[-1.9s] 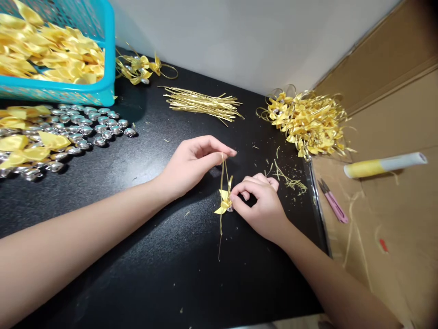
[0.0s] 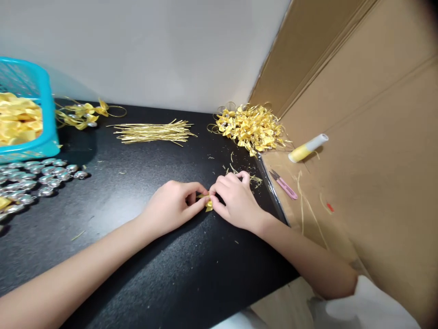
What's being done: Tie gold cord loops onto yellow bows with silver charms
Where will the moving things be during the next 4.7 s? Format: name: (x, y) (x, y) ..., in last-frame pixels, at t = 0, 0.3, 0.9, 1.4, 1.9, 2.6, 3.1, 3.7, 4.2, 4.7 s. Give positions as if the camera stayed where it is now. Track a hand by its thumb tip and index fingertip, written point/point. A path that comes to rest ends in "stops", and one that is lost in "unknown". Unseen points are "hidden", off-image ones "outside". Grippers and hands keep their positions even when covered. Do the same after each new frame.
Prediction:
yellow bow with silver charm: (209, 204) (212, 197) (213, 202) (210, 202) (209, 204) (211, 212) (213, 213) (213, 206) stops
pink thread snips: (284, 186) (284, 186) (276, 172) (221, 190) (227, 197) (225, 202) (224, 202) (239, 175) (235, 171) (234, 168)
long gold cord: hidden hidden (188, 200) hidden hidden hidden hidden (168, 201) (189, 180) (142, 222)
left hand: (207, 199)/(207, 201) (207, 197)/(206, 200) (203, 198)/(203, 202) (201, 199)/(202, 203) (201, 198)/(203, 202) (204, 200)/(204, 205) (204, 200)/(204, 205) (183, 170)/(183, 172) (192, 199)/(189, 202) (115, 252)/(137, 228)
right hand: (212, 195)/(212, 200) (242, 179)/(244, 178) (277, 174)/(276, 183) (220, 189)/(216, 198) (225, 199)/(225, 202) (223, 203)/(229, 210) (221, 202)/(227, 209) (235, 178)/(235, 176) (233, 174)/(230, 169) (235, 172)/(232, 166)

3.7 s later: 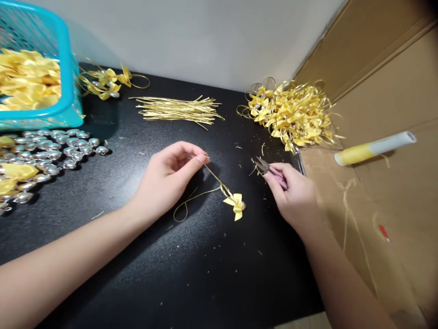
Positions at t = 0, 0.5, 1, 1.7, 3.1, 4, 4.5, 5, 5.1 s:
yellow bow with silver charm: (236, 205) (234, 203) (234, 203) (228, 201) (203, 198) (204, 205) (203, 201) stops
pink thread snips: (271, 173) (265, 167) (265, 163) (272, 172) stops
long gold cord: (190, 198) (215, 173) (161, 211) (93, 190) stops
left hand: (208, 159)/(207, 161) (213, 193)/(209, 195) (132, 238)/(154, 215) (146, 220)/(149, 188) (190, 225)/(182, 222) (195, 225)/(176, 216) (194, 227)/(181, 222) (196, 228)/(183, 226) (196, 229)/(184, 227)
right hand: (266, 176)/(265, 173) (263, 169)/(258, 162) (264, 168)/(260, 159) (220, 206)/(225, 213) (202, 222)/(202, 218) (211, 215)/(209, 223) (202, 223)/(204, 216) (208, 213)/(205, 213) (210, 211)/(205, 214)

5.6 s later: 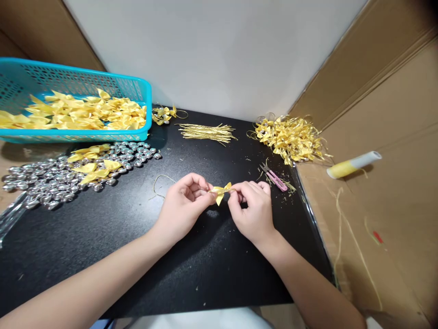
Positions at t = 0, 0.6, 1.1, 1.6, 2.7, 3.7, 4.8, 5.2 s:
yellow bow with silver charm: (220, 192) (222, 195) (221, 197) (223, 202) (222, 199) (218, 188) (222, 201) (225, 201)
pink thread snips: (274, 178) (274, 178) (274, 178) (274, 178) (275, 174) (237, 196) (244, 198) (254, 183)
left hand: (219, 195)/(205, 192) (221, 202)/(223, 194) (220, 194)/(220, 193) (223, 200)/(222, 201) (220, 197)/(219, 196) (214, 193)/(207, 198) (229, 202)/(221, 199) (225, 199)/(220, 198)
right hand: (235, 191)/(231, 198) (228, 197)/(229, 208) (233, 201)/(231, 208) (233, 199)/(233, 211) (280, 171)/(279, 178) (235, 200)/(226, 191) (225, 197)/(227, 200) (237, 185)/(244, 193)

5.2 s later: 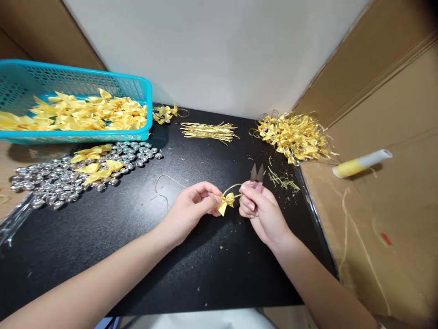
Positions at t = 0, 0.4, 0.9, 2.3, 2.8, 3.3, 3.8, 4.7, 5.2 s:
yellow bow with silver charm: (227, 202) (226, 203) (218, 194) (227, 197) (218, 190) (219, 192) stops
pink thread snips: (256, 184) (252, 183) (270, 179) (241, 213) (242, 203) (241, 204) (240, 204) stops
left hand: (226, 199)/(222, 199) (230, 202)/(226, 211) (211, 182)/(203, 203) (227, 201)/(220, 202) (215, 199)/(213, 203) (215, 201)/(209, 203) (216, 203)/(211, 205) stops
right hand: (239, 186)/(246, 194) (239, 188)/(244, 197) (255, 184)/(265, 196) (242, 218)/(233, 212) (238, 204)/(239, 193) (238, 203)/(240, 193) (236, 202)/(238, 194) (237, 204)/(238, 198) (237, 205)/(237, 201)

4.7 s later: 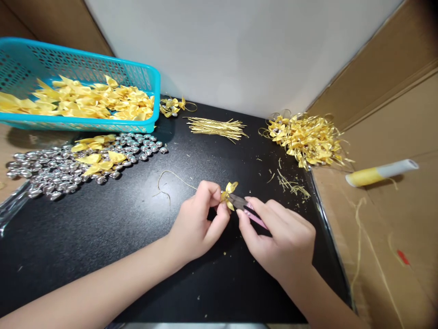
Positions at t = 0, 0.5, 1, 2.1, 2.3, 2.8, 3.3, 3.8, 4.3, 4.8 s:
yellow bow with silver charm: (229, 195) (228, 195) (229, 195) (228, 196) (227, 196) (227, 196) (227, 197) (227, 197) (232, 204) (191, 160)
pink thread snips: (248, 210) (246, 211) (247, 211) (250, 210) (251, 209) (250, 208) (249, 209) (246, 210) (276, 191) (256, 256)
left hand: (222, 202)/(219, 207) (223, 204)/(220, 207) (223, 206)/(220, 209) (223, 202)/(220, 204) (222, 201)/(220, 203) (222, 202)/(222, 202) (223, 203)/(221, 204) (223, 203)/(220, 203) (226, 206)/(226, 206) (174, 157)/(176, 162)
right hand: (246, 208)/(247, 202) (246, 209)/(245, 205) (246, 209)/(246, 207) (245, 210)/(245, 204) (246, 208)/(247, 202) (247, 207)/(247, 201) (245, 207)/(245, 203) (244, 209)/(243, 207) (279, 188)/(261, 202) (230, 221)/(242, 265)

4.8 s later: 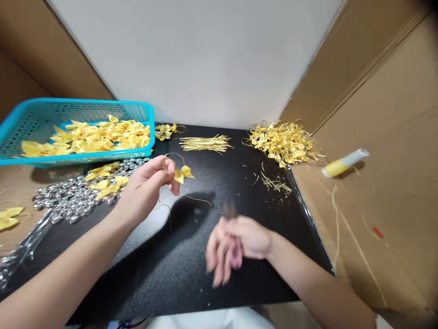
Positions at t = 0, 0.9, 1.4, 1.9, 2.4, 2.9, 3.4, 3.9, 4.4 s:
yellow bow with silver charm: (183, 174) (177, 197) (201, 213) (209, 227) (225, 218) (225, 203) (226, 204) hidden hidden
pink thread snips: (233, 236) (313, 198) (318, 197) (327, 209) stops
left hand: (169, 173)/(171, 177) (169, 191)/(168, 201) (190, 212)/(190, 214) (207, 237)/(195, 241) (231, 223)/(221, 211) (224, 183)/(213, 194) (222, 189)/(221, 191) (159, 196)/(159, 192) (143, 213)/(146, 211)
right hand: (216, 216)/(231, 251) (300, 182)/(289, 196) (317, 199)/(308, 193) (220, 207)/(217, 218) (212, 205)/(224, 217) (230, 185)/(239, 196) (235, 183)/(239, 194) (278, 116)/(278, 116) (248, 138)/(249, 130)

